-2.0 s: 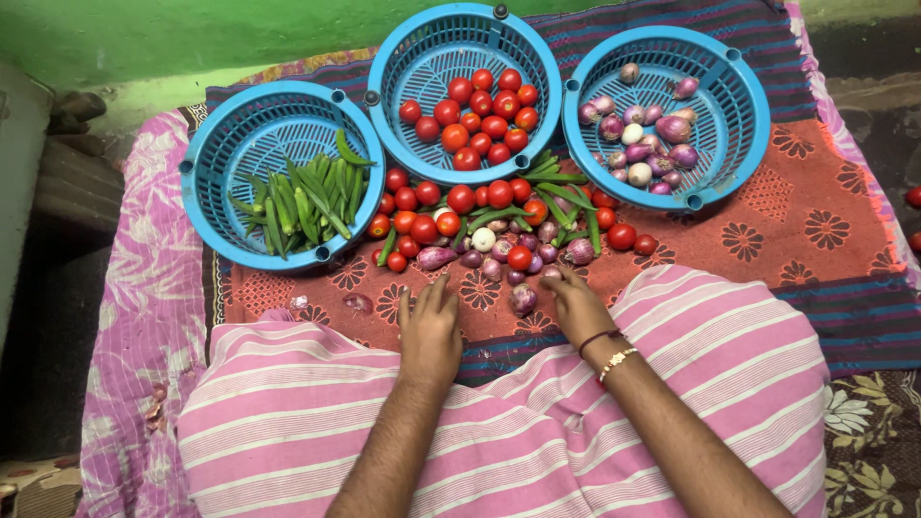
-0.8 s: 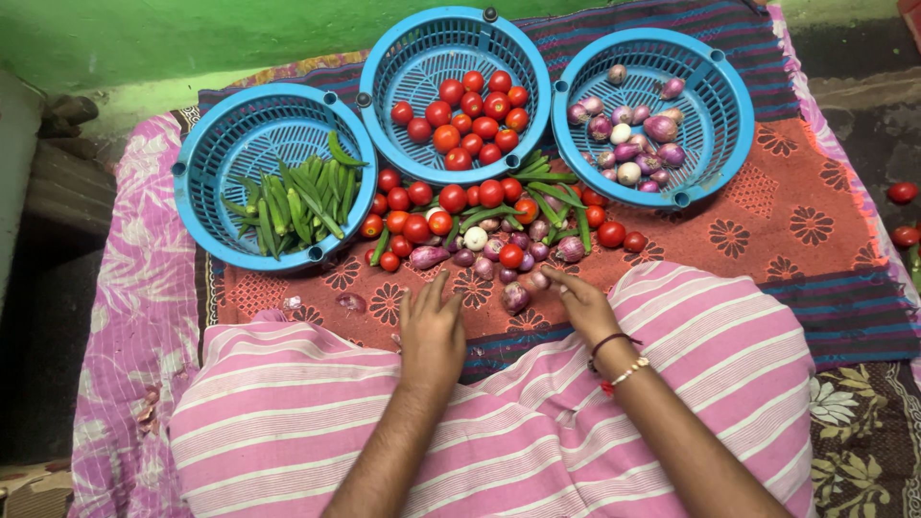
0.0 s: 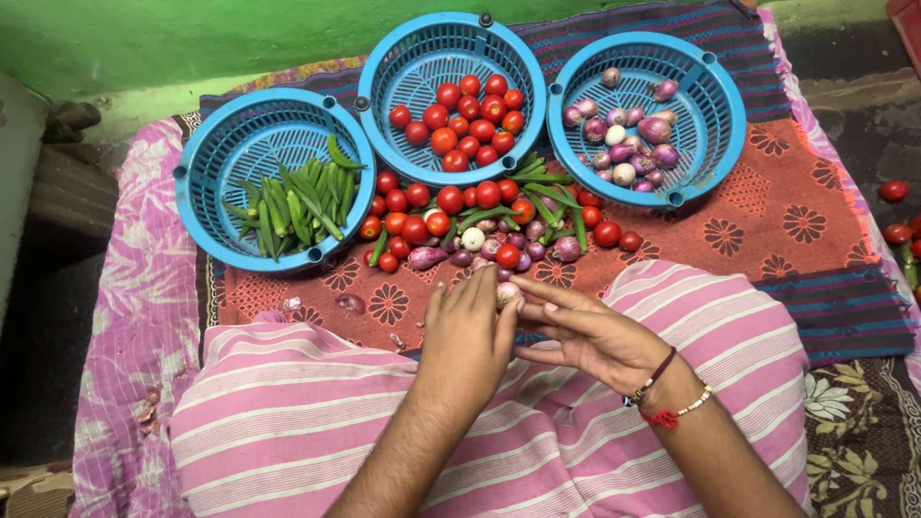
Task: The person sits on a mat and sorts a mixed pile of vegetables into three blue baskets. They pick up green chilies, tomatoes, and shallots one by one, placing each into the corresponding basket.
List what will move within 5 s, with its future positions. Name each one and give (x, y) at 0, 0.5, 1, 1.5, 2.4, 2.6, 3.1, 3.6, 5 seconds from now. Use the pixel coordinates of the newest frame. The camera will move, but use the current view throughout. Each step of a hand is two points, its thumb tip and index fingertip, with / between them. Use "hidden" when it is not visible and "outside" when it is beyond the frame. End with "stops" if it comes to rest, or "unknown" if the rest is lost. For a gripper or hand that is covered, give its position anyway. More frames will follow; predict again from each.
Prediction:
small pale pink shallot: (508, 295) (508, 288) (528, 301) (529, 294) (535, 289) (534, 287) (540, 301) (536, 291) (547, 287)
left hand: (513, 305)/(491, 265) (502, 293)/(498, 253) (523, 305)/(525, 261) (510, 300)/(514, 264) (512, 293)/(513, 261) (512, 289)/(511, 254) (536, 301)/(536, 259) (544, 315)/(522, 264) (525, 299)/(524, 279)
right hand: (548, 309)/(512, 281) (553, 288)/(515, 280) (542, 283)/(497, 306) (546, 273)/(521, 298) (525, 289)/(555, 232) (523, 287)/(552, 227) (550, 258)/(514, 259) (548, 273)/(514, 259) (539, 287)/(561, 231)

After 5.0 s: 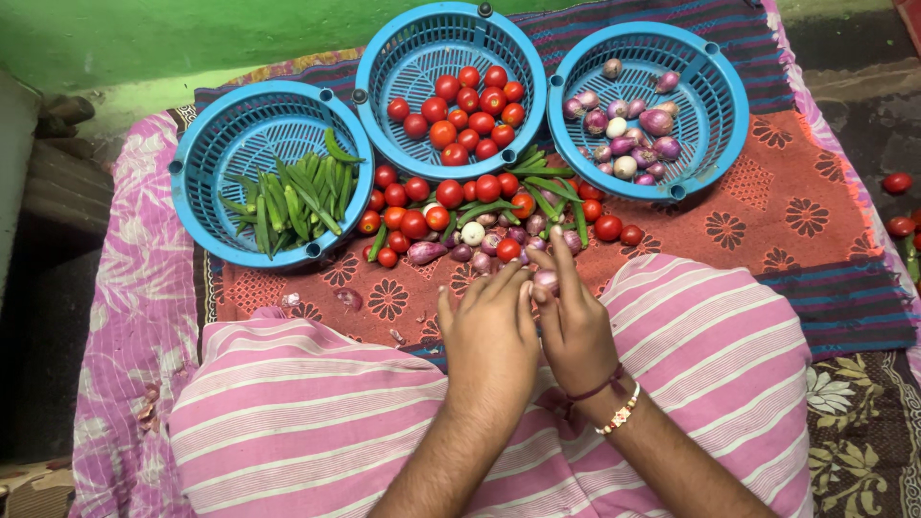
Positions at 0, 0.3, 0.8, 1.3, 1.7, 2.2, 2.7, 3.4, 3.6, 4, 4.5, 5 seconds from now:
small pale pink shallot: (545, 282) (589, 271) (578, 268) (654, 177) hidden hidden hidden hidden hidden hidden hidden hidden
purple shallot with papery skin: hidden (512, 292) (512, 292) (512, 292) (512, 292) (513, 288) (505, 287) (510, 295) (511, 293) (516, 294) (528, 293) (549, 280)
left hand: (524, 294)/(523, 274) (488, 275)/(484, 251) (451, 296)/(467, 253) (433, 316)/(440, 282) (437, 316)/(445, 291) (447, 318)/(453, 296) (465, 308)/(455, 277) (517, 311)/(493, 256) (519, 313)/(498, 254) (520, 321)/(496, 264) (529, 318)/(517, 259) (480, 296)/(486, 254)
right hand: (537, 282)/(560, 225) (592, 265)/(609, 218) (587, 248)/(572, 268) (683, 172)/(636, 174) (574, 264)/(573, 247) (514, 312)/(497, 296) (509, 302)/(492, 286) (527, 285)/(499, 285) (523, 286)/(499, 283) (531, 289)/(509, 266) (536, 280)/(514, 260) (564, 263)/(541, 250)

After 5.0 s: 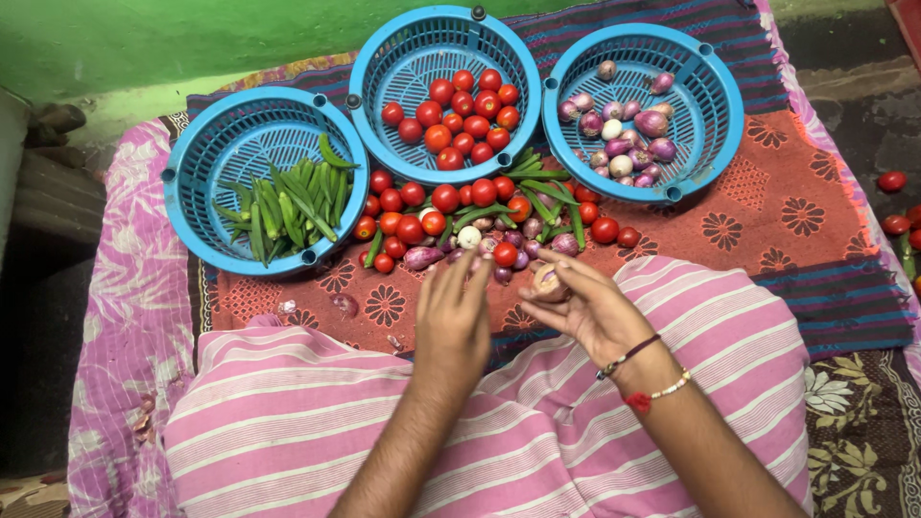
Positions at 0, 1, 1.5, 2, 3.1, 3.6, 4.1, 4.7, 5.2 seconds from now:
purple shallot with papery skin: (547, 282) (586, 139) stops
large purple shallot: (564, 245) (564, 245) (564, 245) (564, 251) (502, 293) (521, 297) (522, 294) (521, 297) (553, 281)
left hand: (478, 299)/(484, 257) (428, 314)/(433, 291) (430, 318)/(434, 293) (429, 321)/(436, 298) (512, 304)/(482, 254) (530, 319)/(500, 262) (526, 320)/(497, 258) (525, 319)/(503, 262) (492, 309)/(486, 256)
right hand: (562, 265)/(539, 252) (634, 221)/(624, 216) (569, 280)/(555, 271) (568, 278)/(553, 267) (531, 287)/(512, 268) (531, 284)/(508, 268) (526, 290)/(502, 277) (527, 290)/(505, 269) (560, 268)/(545, 259)

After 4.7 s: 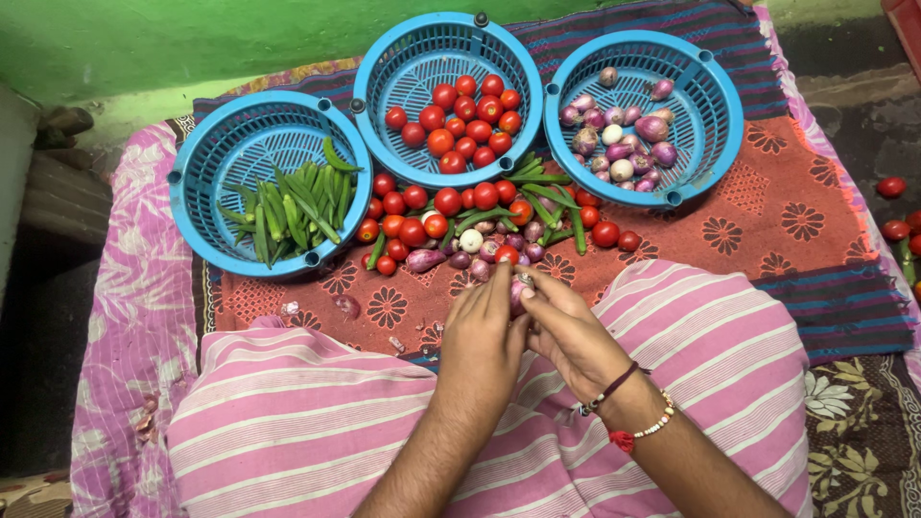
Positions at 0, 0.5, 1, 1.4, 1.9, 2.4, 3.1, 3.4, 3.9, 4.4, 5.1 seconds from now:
large purple shallot: (520, 294) (551, 281) (640, 200) (600, 162) stops
small dark red tomato: (629, 240) (629, 240) (629, 240) (629, 240) (627, 235) (628, 236) (521, 292) (525, 301) (557, 298) (594, 281) (609, 140)
left hand: (525, 318)/(502, 261) (491, 308)/(485, 255) (432, 316)/(441, 280) (438, 321)/(448, 293) (437, 325)/(447, 297) (439, 327)/(449, 296) (534, 310)/(502, 254) (531, 316)/(508, 270) (540, 326)/(536, 276) (453, 310)/(464, 274) (435, 316)/(445, 293)
right hand: (526, 289)/(505, 268) (560, 267)/(544, 259) (658, 193)/(636, 196) (647, 225)/(644, 213) (626, 256)/(611, 249) (636, 249)/(622, 242) (567, 291)/(533, 271) (552, 297)/(525, 277) (560, 278)/(530, 265) (587, 273)/(572, 249) (664, 198)/(642, 196)

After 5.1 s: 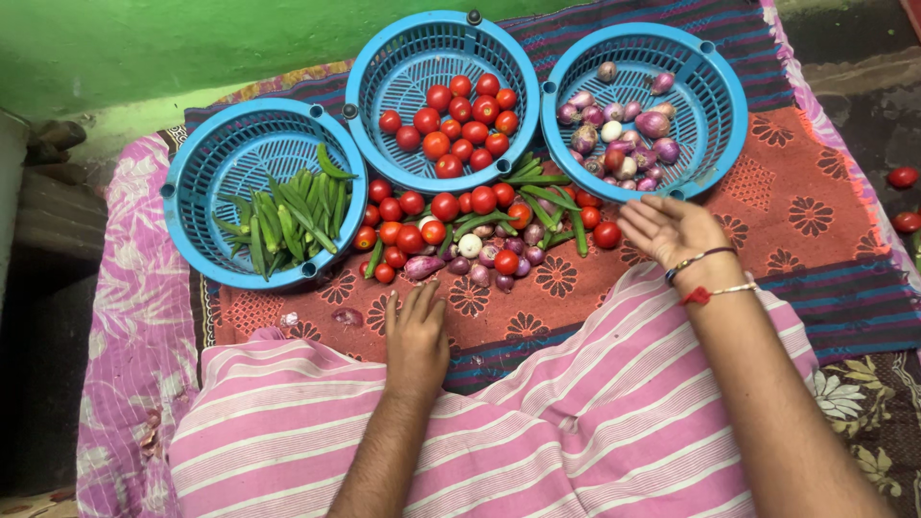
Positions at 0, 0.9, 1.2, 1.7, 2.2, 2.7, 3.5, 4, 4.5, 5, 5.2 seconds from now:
large round red tomato: (606, 235) (606, 235) (615, 228) (559, 260) (513, 314) (537, 329) (562, 307) (623, 255) (626, 154) (602, 144) (602, 144)
left hand: (432, 325)/(442, 301) (435, 322)/(441, 299) (434, 326)/(442, 299) (483, 314)/(467, 270) (529, 324)/(494, 266) (544, 340)/(521, 283) (508, 308)/(501, 262) (428, 325)/(437, 301) (439, 327)/(444, 299) (477, 324)/(492, 298) (504, 312)/(516, 279)
right hand: (663, 197)/(641, 195) (606, 246)/(594, 239) (611, 241)/(599, 233) (586, 265)/(564, 248) (555, 301)/(522, 274) (546, 293)/(522, 286) (568, 273)/(534, 270) (632, 230)/(604, 239) (685, 183)/(650, 187) (579, 279)/(575, 258) (580, 284)/(574, 262)

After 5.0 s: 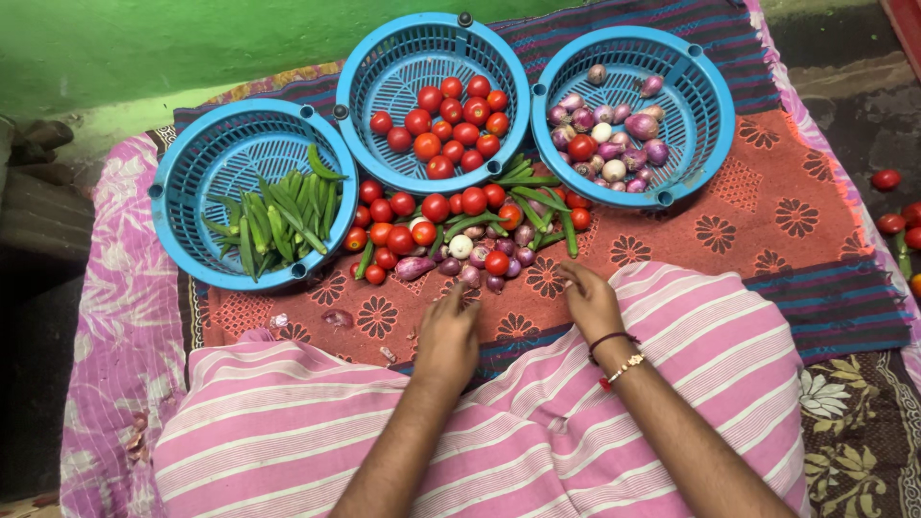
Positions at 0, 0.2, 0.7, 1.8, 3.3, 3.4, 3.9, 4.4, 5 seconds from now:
large round red tomato: (581, 148) (581, 148) (581, 148) (581, 148) (581, 148) (597, 131) (587, 128) (573, 125) (494, 224)
medium bright red tomato: (497, 263) (497, 263) (492, 266) (517, 314) (466, 289) (466, 287) (471, 287) (471, 259) (497, 244)
left hand: (465, 327)/(479, 301) (492, 314)/(504, 282) (489, 314)/(503, 274) (521, 333)/(501, 280) (473, 302)/(455, 264) (473, 301)/(457, 262) (479, 300)/(461, 262) (480, 270)/(466, 231) (498, 259)/(487, 209)
right hand: (567, 281)/(563, 260) (567, 286)/(562, 264) (549, 297)/(540, 280) (523, 288)/(504, 288) (611, 148)/(602, 132) (606, 154)/(605, 119) (618, 149)/(625, 110) (579, 169)/(578, 126) (511, 220)/(486, 217)

